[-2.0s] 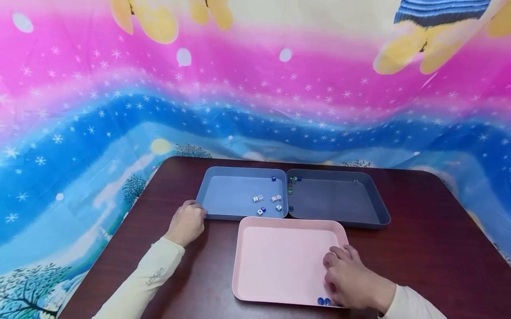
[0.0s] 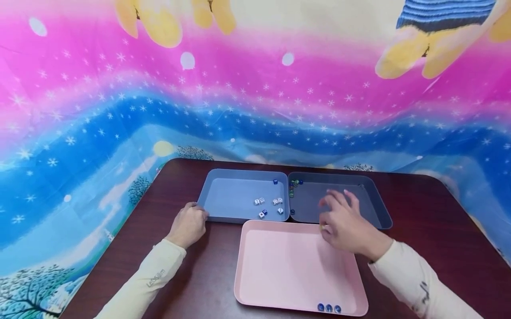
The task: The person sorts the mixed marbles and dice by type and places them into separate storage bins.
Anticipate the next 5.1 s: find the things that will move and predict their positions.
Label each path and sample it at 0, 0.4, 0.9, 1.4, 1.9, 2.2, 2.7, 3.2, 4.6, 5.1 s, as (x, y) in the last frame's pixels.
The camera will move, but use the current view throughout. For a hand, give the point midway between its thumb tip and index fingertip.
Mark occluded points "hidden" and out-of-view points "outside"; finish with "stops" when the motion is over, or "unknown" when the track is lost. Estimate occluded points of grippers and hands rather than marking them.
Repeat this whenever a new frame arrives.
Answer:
yellow-green glass marble: (323, 228) (333, 215) (346, 199) (358, 184) stops
blue glass marble: (329, 308) (329, 308) (329, 308) (329, 308) (329, 308) (329, 308) (329, 308) (329, 308) (305, 297) (300, 295)
blue glass marble: (338, 309) (338, 309) (338, 309) (338, 309) (338, 309) (327, 290) (266, 287) stops
right hand: (328, 234) (307, 192) (313, 198) (328, 266) (340, 307) (335, 299) (332, 297) (312, 289) (307, 303) (301, 306)

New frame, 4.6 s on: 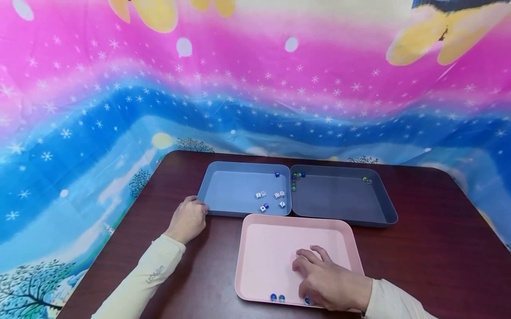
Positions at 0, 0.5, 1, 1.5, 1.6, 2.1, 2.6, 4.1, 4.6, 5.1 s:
blue glass marble: (307, 300) (302, 298) (312, 264) (313, 201) hidden hidden hidden hidden hidden hidden
blue glass marble: (282, 298) (282, 298) (282, 298) (282, 298) (282, 298) (282, 298) (282, 298) (277, 274) (310, 214) hidden
right hand: (309, 301) (303, 303) (313, 270) (315, 205) (312, 196) (308, 205) (273, 283) (288, 273) (319, 212) (308, 207)

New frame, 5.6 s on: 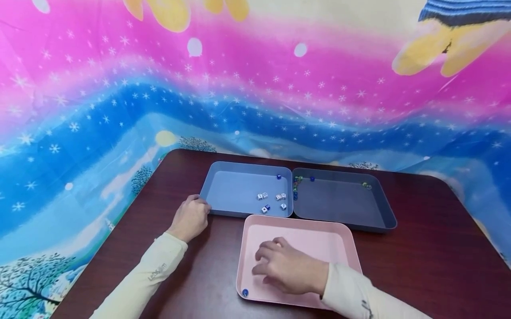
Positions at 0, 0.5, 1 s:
blue glass marble: (245, 292) (251, 293) (258, 293)
right hand: (262, 278) (250, 297) (260, 294)

